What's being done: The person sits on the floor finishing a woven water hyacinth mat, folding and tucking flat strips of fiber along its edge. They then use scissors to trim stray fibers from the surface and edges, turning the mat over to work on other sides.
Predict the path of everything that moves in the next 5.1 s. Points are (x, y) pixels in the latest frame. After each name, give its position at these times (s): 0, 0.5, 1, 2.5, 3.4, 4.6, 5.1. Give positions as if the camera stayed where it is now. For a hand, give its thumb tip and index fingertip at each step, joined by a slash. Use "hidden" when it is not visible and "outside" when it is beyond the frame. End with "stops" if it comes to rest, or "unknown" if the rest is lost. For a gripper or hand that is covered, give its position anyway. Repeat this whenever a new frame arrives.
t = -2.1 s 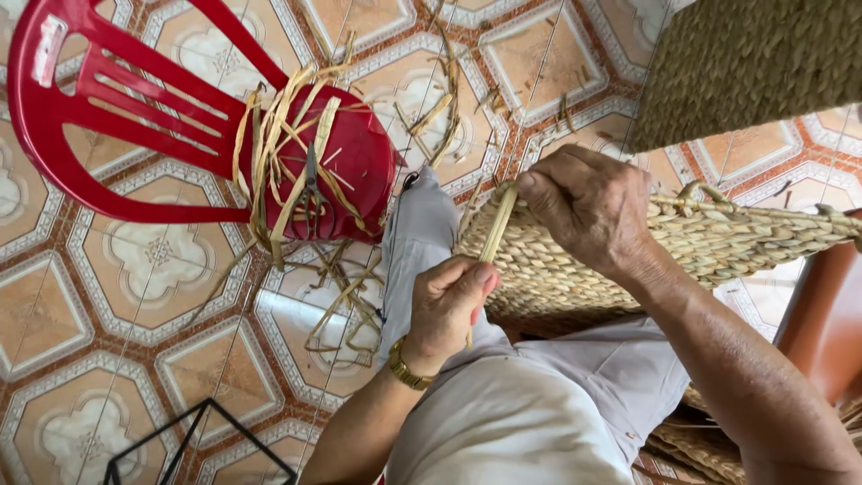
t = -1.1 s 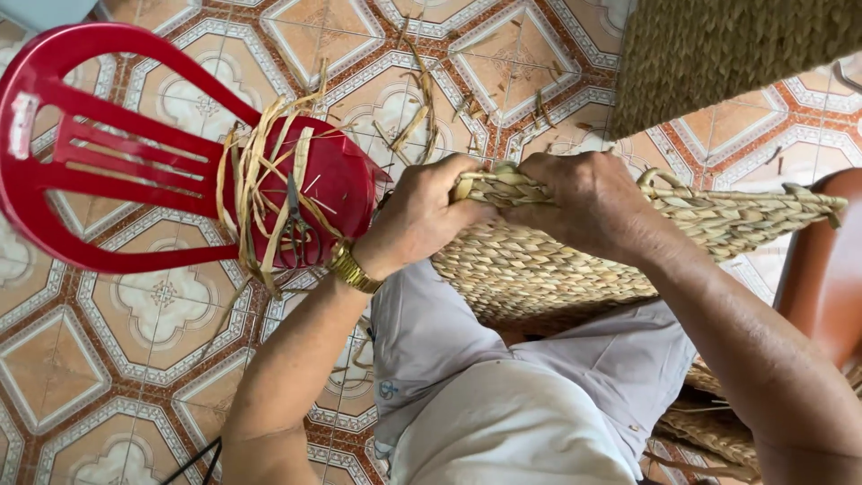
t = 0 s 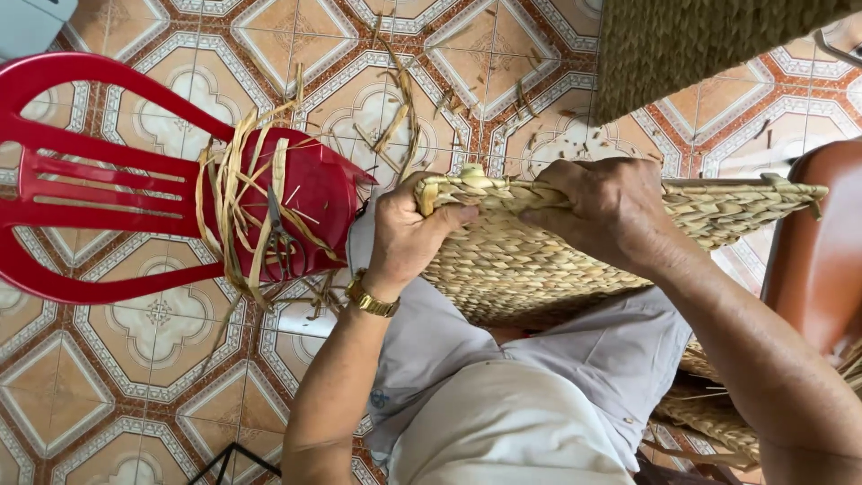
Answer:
woven water hyacinth mat: (566, 249) (557, 228) (586, 241) (568, 222) (555, 221) (563, 206) (536, 208)
flat water hyacinth strip: (427, 199) (430, 182) hidden (432, 184) stops
left hand: (470, 213)/(459, 187) (472, 201)/(468, 172) (547, 197)/(531, 111) (588, 178)/(549, 161) (722, 201)/(688, 196) (341, 255)/(336, 247) (280, 254)/(277, 248)
right hand: (529, 221)/(552, 190) (593, 210)/(615, 119) (615, 214)/(629, 157) (716, 186)/(725, 168) (748, 208)/(738, 194) (657, 180)/(656, 149) (727, 196)/(770, 175)

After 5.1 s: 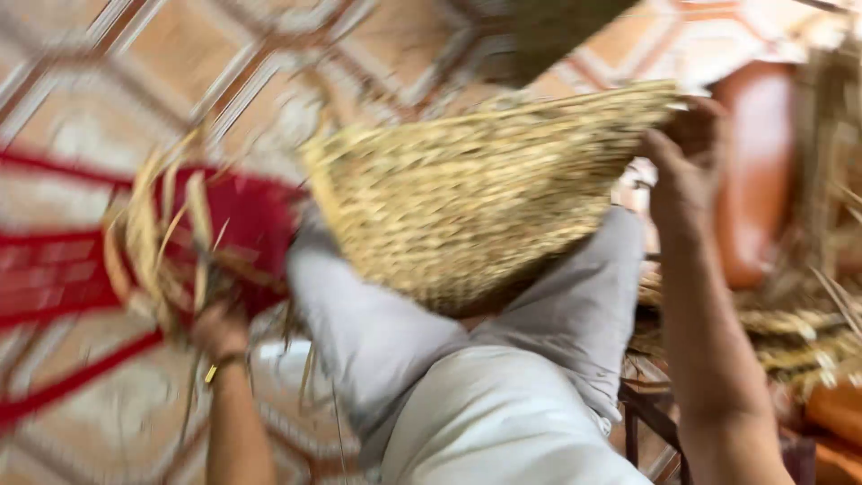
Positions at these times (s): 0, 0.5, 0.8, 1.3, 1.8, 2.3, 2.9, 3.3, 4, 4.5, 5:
woven water hyacinth mat: (471, 195) (472, 218) (465, 212) (461, 205) (491, 202) (495, 237) (509, 245) (515, 247) (483, 212) (465, 228) (467, 239)
metal scissors: (213, 280) (195, 337) (551, 274) (630, 208) (624, 275) (419, 262) (461, 197) (471, 196) (150, 195) (267, 258) (258, 233)
left hand: (238, 299)/(233, 294) (291, 346)/(268, 317) (551, 308)/(553, 280) (628, 246)/(618, 246) (611, 305)/(611, 279) (405, 313)/(405, 254) (404, 251)/(414, 230) (410, 249)/(413, 215) (208, 225)/(163, 204) (291, 274)/(256, 247) (209, 285)/(208, 240)
right hand: (650, 141)/(687, 110) (665, 135)/(678, 134) (683, 135)/(676, 133) (687, 134)/(680, 132) (763, 104)/(704, 117) (660, 158)/(659, 168) (643, 187)/(646, 194) (642, 186)/(643, 190) (648, 110)/(648, 111) (533, 84)/(544, 69) (367, 147)/(372, 143)

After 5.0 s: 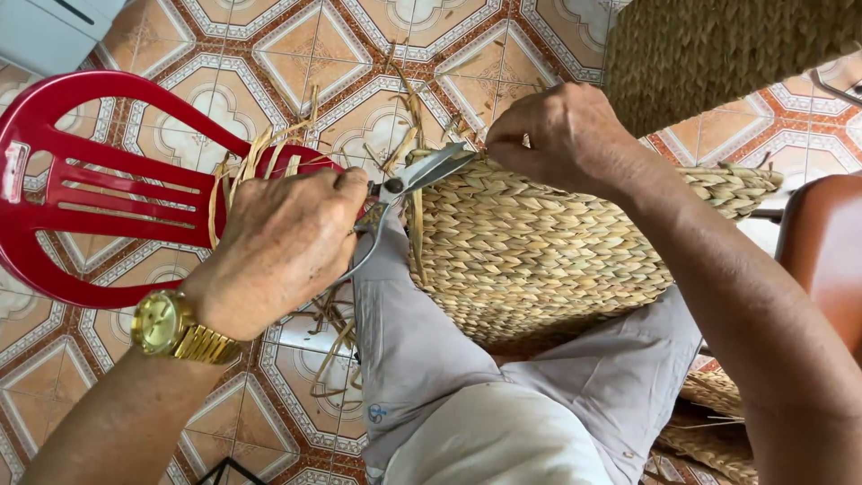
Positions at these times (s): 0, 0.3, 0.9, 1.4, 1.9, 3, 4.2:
woven water hyacinth mat: (552, 249) (553, 249) (553, 246) (567, 245) (542, 253) (538, 243) (549, 230)
metal scissors: (391, 189) (405, 189) (425, 175) (345, 237) (387, 250) (433, 227) (399, 144)
flat water hyacinth strip: (418, 229) (418, 229) (418, 229) (418, 229) hidden (456, 142) hidden
left hand: (342, 218)/(353, 181) (352, 213)/(354, 201) (376, 197)/(381, 202) (343, 282)/(356, 251) (374, 294)/(402, 263) (433, 272)/(454, 244) (435, 190)/(416, 138)
right hand: (495, 146)/(498, 144) (490, 135)/(512, 144) (491, 137)/(513, 137) (489, 175)/(461, 166) (450, 188)/(436, 175) (507, 102)/(497, 117) (566, 211)/(558, 138)

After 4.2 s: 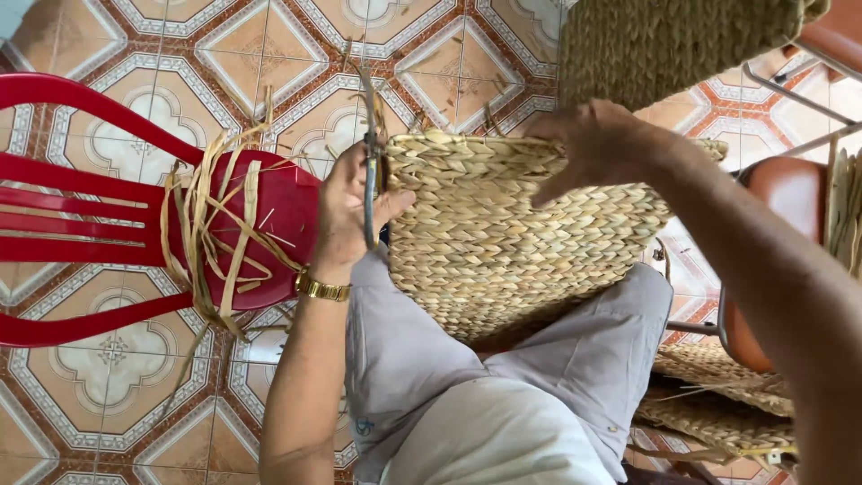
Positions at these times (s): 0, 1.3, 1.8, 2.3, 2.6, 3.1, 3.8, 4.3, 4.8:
woven water hyacinth mat: (525, 229) (692, 143) (477, 220) (504, 244) (488, 246) (472, 251) (506, 248) stops
metal scissors: (370, 151) (561, 17) (557, 162) (555, 212) (553, 249) (534, 250) (582, 190) (618, 174) (609, 172)
left hand: (409, 195)/(388, 143) (609, 19)/outside unknown
right hand: (538, 209)/(526, 139) (857, 147)/(844, 129) (692, 260)/(665, 259) (660, 270)/(659, 269) (624, 217)/(636, 208) (630, 195)/(635, 184) (636, 192)/(637, 180) (646, 194)/(646, 180) (639, 195)/(638, 182)

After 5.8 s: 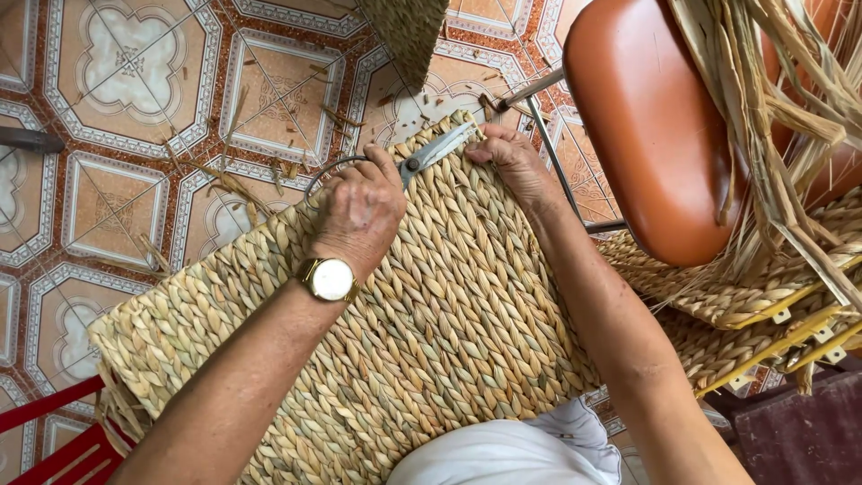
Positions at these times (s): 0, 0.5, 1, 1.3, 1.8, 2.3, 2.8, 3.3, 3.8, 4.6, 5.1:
woven water hyacinth mat: (357, 323) (377, 305) (380, 293) (373, 292) (379, 301) (378, 298) (359, 299) (350, 302) (349, 302) (358, 317) (339, 305)
metal scissors: (411, 166) (270, 212) (107, 377) (162, 385) (168, 407) (247, 340) (224, 340) (232, 312) (238, 296) (169, 348) (164, 309)
left hand: (375, 177)/(365, 147) (273, 228)/(248, 203) (150, 375)/(101, 375) (188, 382)/(178, 378) (199, 391)/(163, 397) (263, 376)/(210, 356) (246, 374)/(192, 358) (247, 347)/(197, 330) (232, 329)/(218, 316) (161, 380)/(140, 371) (157, 345)/(150, 333)
right hand: (475, 149)/(466, 134) (487, 154)/(479, 135) (468, 131)/(490, 81) (387, 139)/(389, 127) (306, 187)/(288, 153) (223, 239)/(245, 228) (238, 250)/(243, 228) (220, 235)/(239, 222) (214, 239)/(234, 219) (170, 243)/(197, 244) unknown

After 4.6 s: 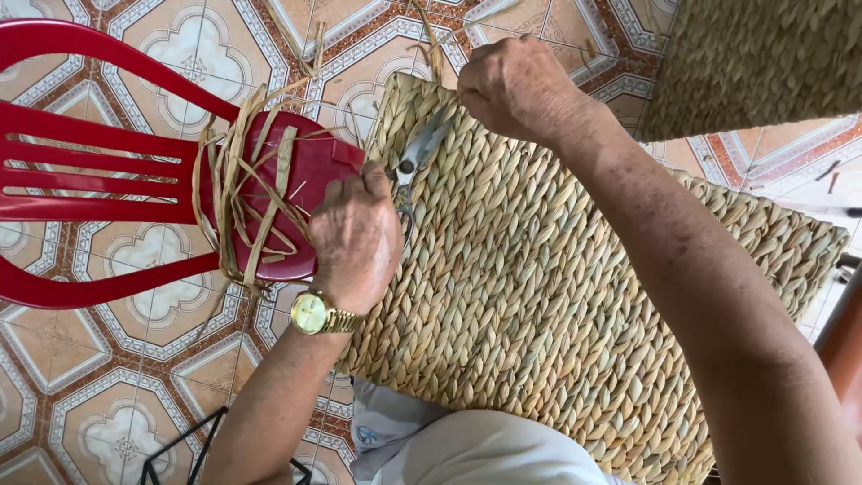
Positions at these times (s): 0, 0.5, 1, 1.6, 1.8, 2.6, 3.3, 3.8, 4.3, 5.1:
woven water hyacinth mat: (566, 283) (561, 260) (555, 237) (587, 230) (592, 212) (574, 214) (567, 203) (585, 201) (572, 206) (581, 201)
metal scissors: (405, 168) (440, 134) (339, 233) (400, 168) (391, 165) (358, 232) (351, 237) stops
left hand: (376, 190)/(366, 166) (401, 158)/(404, 142) (358, 256)/(337, 233) (434, 196)/(408, 164) (422, 201)/(392, 175) (381, 233)/(372, 225) (378, 238)/(363, 231) (385, 244)/(370, 234) stops

